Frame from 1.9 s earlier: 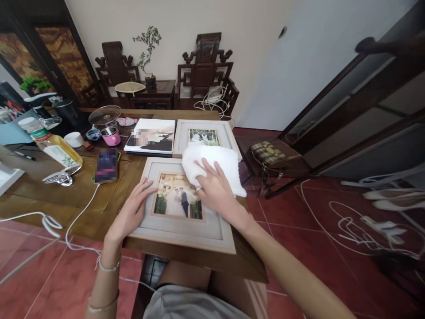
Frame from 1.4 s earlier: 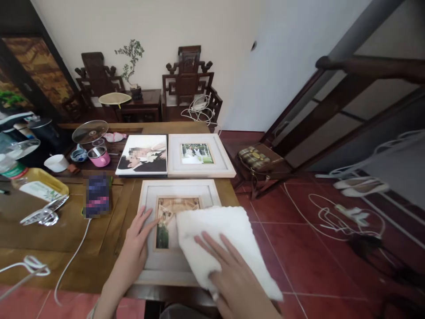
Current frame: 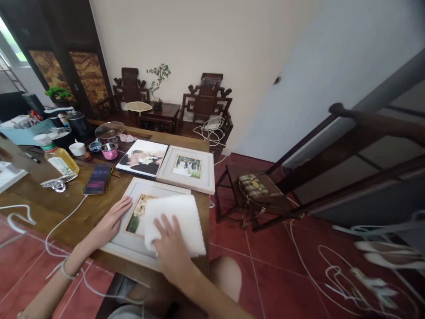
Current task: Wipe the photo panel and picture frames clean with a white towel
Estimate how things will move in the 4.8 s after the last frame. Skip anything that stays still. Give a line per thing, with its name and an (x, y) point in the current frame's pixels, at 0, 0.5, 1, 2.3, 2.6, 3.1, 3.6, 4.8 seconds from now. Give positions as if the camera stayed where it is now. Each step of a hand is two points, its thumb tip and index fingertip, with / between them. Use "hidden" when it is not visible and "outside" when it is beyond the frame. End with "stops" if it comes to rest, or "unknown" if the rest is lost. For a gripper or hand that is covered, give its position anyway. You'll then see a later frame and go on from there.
white towel: (174, 225) (177, 211) (164, 238) (166, 212) (166, 198) (160, 216) (172, 211) (150, 236)
left hand: (122, 216)/(135, 204) (120, 209)/(134, 204) (120, 211)/(133, 207) (126, 206)/(139, 202) (123, 208)/(137, 200) stops
right hand: (153, 252)/(152, 248) (167, 226)/(161, 226) (148, 267)/(146, 259) (156, 238)/(152, 231) (164, 218)/(158, 214) (150, 243)/(144, 238) (166, 226)/(160, 222) (145, 257)/(135, 260)

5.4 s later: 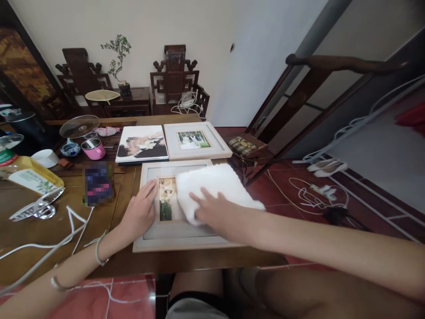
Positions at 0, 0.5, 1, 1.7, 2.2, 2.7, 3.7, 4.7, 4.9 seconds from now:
white towel: (212, 192) (211, 174) (223, 233) (213, 193) (208, 184) (212, 222) hidden (197, 228) (194, 185)
right hand: (221, 223)/(198, 220) (215, 190)/(196, 188) (249, 260)/(232, 272) (217, 216)/(212, 227) (214, 200)/(196, 200) (228, 254)/(215, 263) unknown

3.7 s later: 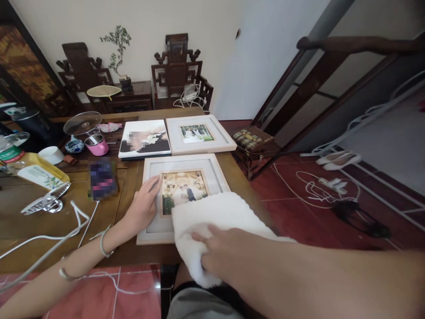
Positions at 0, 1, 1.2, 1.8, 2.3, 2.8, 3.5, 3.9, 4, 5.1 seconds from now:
white towel: hidden (200, 218) (196, 177) (198, 230) (195, 164) (201, 217) (187, 191) (222, 200) (217, 194) (230, 176)
left hand: (150, 198)/(164, 178) (148, 199)/(162, 179) (147, 199)/(162, 179) (148, 199)/(162, 180) (151, 198)/(165, 178) (153, 196)/(165, 178) (159, 189)/(160, 170) (161, 195)/(166, 182) stops

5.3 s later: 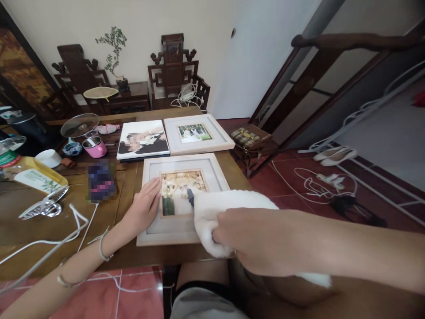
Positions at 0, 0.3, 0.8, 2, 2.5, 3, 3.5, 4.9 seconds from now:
white towel: (234, 222) (219, 170) (215, 193) (216, 205) (207, 162) (214, 205) (208, 165) (209, 233)
right hand: (243, 244)/(235, 254) (218, 184)/(204, 186) (221, 218)/(215, 224) (232, 234)/(211, 232) (208, 179)/(201, 182) (217, 235)/(200, 233) (213, 184)/(198, 186) (232, 279)/(215, 278)

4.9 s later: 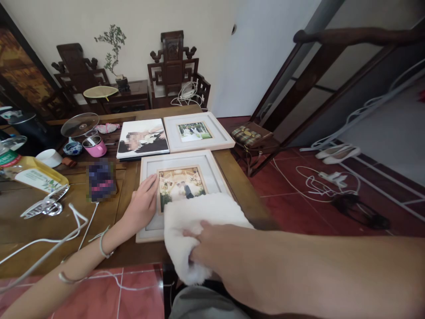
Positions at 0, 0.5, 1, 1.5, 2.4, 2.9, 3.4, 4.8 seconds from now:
white towel: (206, 232) (191, 157) (194, 227) (186, 153) (188, 156) (179, 188) (222, 196) (217, 169)
right hand: (227, 278)/(211, 277) (197, 184)/(177, 176) (205, 261)/(194, 263) (190, 176)/(173, 171) (188, 180)/(172, 171) (167, 226)/(153, 218) (224, 218)/(215, 223) (217, 187)/(211, 190)

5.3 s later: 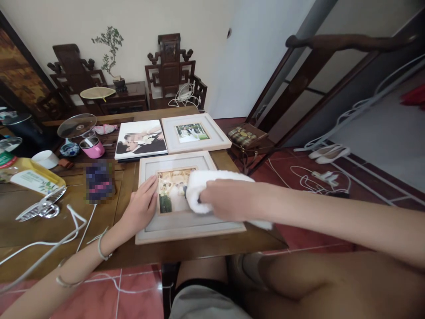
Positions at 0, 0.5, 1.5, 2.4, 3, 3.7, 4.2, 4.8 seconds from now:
white towel: (220, 191) (214, 173) (196, 159) (185, 160) (187, 183) (179, 186) (184, 203) (209, 160)
left hand: (157, 193)/(161, 179) (157, 193)/(160, 179) (157, 193)/(161, 178) (154, 193)/(161, 179) (152, 193)/(157, 179) (157, 194)/(153, 167) (159, 189)/(158, 172) (160, 194)/(162, 179)
right hand: (217, 206)/(212, 210) (204, 194)/(199, 195) (191, 177)/(185, 177) (186, 183)/(172, 179) (179, 205)/(169, 201) (165, 216)/(152, 208) (174, 238)/(163, 232) (212, 155)/(203, 162)

